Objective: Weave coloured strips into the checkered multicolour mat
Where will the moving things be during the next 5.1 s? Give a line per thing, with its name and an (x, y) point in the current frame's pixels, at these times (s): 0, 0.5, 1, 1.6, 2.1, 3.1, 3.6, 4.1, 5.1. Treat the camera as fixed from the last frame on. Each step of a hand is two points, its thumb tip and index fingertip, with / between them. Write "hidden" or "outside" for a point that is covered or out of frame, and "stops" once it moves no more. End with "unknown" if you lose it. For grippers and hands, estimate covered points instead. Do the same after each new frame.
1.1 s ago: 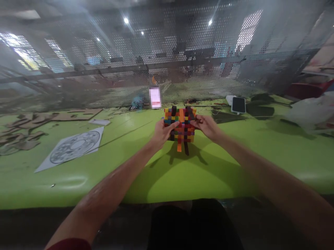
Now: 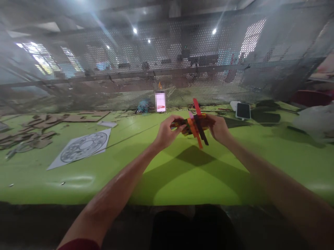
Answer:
checkered multicolour woven mat: (192, 125) (196, 128) (197, 129) (198, 130) (197, 134) (197, 133) (183, 118) stops
left hand: (185, 125)/(184, 121) (184, 129)/(184, 129) (187, 134)/(182, 132) (188, 134)/(188, 133) (190, 137)/(187, 135) (188, 136)/(185, 133) (183, 131)/(180, 124) (184, 131)/(182, 125) (187, 130)/(184, 127)
right hand: (202, 118)/(198, 118) (204, 120)/(197, 115) (202, 121)/(195, 118) (202, 122)/(196, 116) (197, 124)/(193, 119) (201, 121)/(199, 117) (196, 127)/(191, 125) (194, 129)/(189, 121) (193, 127)/(193, 126)

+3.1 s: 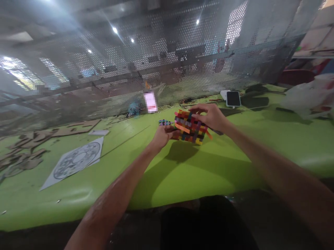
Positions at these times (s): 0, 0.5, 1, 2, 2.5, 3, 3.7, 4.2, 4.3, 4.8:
checkered multicolour woven mat: (190, 127) (174, 114) (174, 115) (176, 116) (177, 116) (175, 112) (181, 117) (177, 129) (175, 131) (178, 132)
left hand: (181, 131)/(179, 129) (175, 127)/(172, 121) (177, 127)/(174, 122) (179, 125)/(177, 124) (179, 126)/(178, 123) (174, 124)/(174, 121) (166, 124)/(167, 121) unknown
right hand: (192, 114)/(189, 111) (188, 122)/(183, 120) (187, 124)/(180, 116) (184, 121)/(185, 121) (182, 122)/(182, 125) (179, 134)/(172, 128) (191, 114)/(189, 115) (183, 125)/(181, 127) stops

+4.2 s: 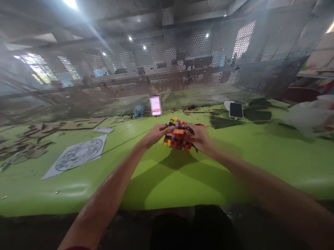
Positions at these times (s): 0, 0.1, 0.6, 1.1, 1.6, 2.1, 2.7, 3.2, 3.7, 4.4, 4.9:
right hand: (185, 131)/(183, 133) (184, 132)/(180, 133) (183, 132)/(181, 134) (184, 130)/(189, 132) (187, 130)/(191, 132) (187, 131)/(190, 132) (186, 131)/(190, 132) (186, 131)/(189, 133) (182, 131)/(187, 132) (182, 131)/(188, 127) (184, 130)/(186, 132)

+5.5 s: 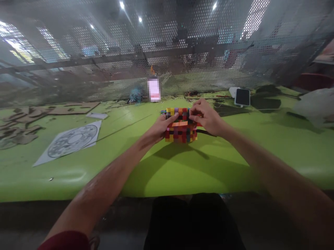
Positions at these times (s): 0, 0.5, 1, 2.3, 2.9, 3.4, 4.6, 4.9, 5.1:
checkered multicolour woven mat: (181, 126) (182, 128) (182, 127) (181, 126) (182, 124) (181, 123) (178, 125) (176, 125) (173, 127)
left hand: (181, 113)/(183, 115) (180, 115)/(182, 117) (183, 115)/(184, 119) (180, 115)/(181, 117) (183, 119)/(177, 107) (182, 117)/(174, 114) (181, 122)/(172, 125) (180, 120)/(168, 124) (180, 123)/(169, 124)
right hand: (188, 116)/(192, 117) (189, 119)/(193, 119) (188, 119)/(192, 121) (194, 127)/(188, 120) (190, 119)/(187, 112) (187, 120)/(183, 115) (189, 121)/(178, 119) (188, 118)/(184, 112) (187, 120)/(182, 118)

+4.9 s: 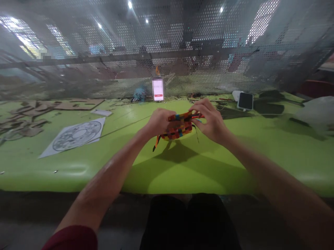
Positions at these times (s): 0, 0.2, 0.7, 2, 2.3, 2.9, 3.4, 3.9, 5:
checkered multicolour woven mat: (179, 125) (176, 127) (175, 133) (176, 136) (176, 137) (176, 134) (177, 134) (177, 135) (178, 136)
left hand: (183, 121)/(170, 124) (182, 124)/(172, 124) (178, 133)/(171, 129) (177, 134)/(172, 129) (177, 134)/(172, 130) (176, 133)/(174, 128) (181, 129)/(174, 130) (183, 130)/(170, 129) (183, 132)/(171, 131)
right hand: (191, 119)/(187, 113) (189, 121)/(185, 119) (189, 125)/(191, 126) (186, 125)/(191, 129) (186, 125)/(189, 129) (186, 124)/(192, 123) (182, 124)/(187, 121) (187, 125)/(187, 122) (187, 128)/(186, 124)

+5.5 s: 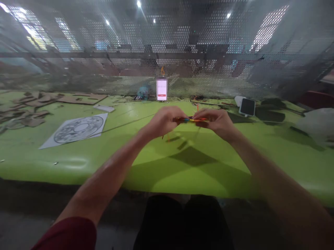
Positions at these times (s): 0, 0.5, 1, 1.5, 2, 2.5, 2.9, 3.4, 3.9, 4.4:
checkered multicolour woven mat: (188, 120) (189, 111) (194, 115) (190, 121) (187, 122) (182, 122) (181, 122) (191, 119) (189, 115) (186, 110)
left hand: (184, 122)/(189, 121) (187, 119)/(192, 118) (187, 120)/(192, 118) (185, 122)/(187, 123) (178, 108)/(178, 105) (179, 116)/(176, 114) (178, 113)/(176, 114) (177, 123)/(179, 113) (181, 119)/(178, 115) (179, 116)/(175, 104)
right hand: (194, 124)/(195, 120) (201, 116)/(201, 117) (198, 116)/(196, 115) (195, 119)/(193, 121) (198, 113)/(199, 118) (201, 114)/(199, 114) (193, 124)/(194, 126) (201, 114)/(203, 117) (202, 118)/(201, 111) (198, 114)/(197, 110)

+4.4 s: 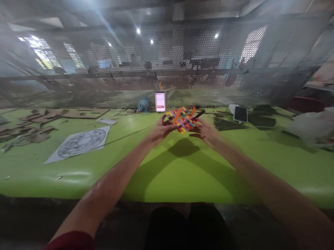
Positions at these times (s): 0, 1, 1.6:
checkered multicolour woven mat: (182, 119) (174, 119) (181, 121)
left hand: (176, 126)/(172, 114) (174, 122)/(171, 118) (181, 128)/(181, 123)
right hand: (194, 123)/(193, 119) (198, 117)/(202, 122) (192, 123)/(190, 121)

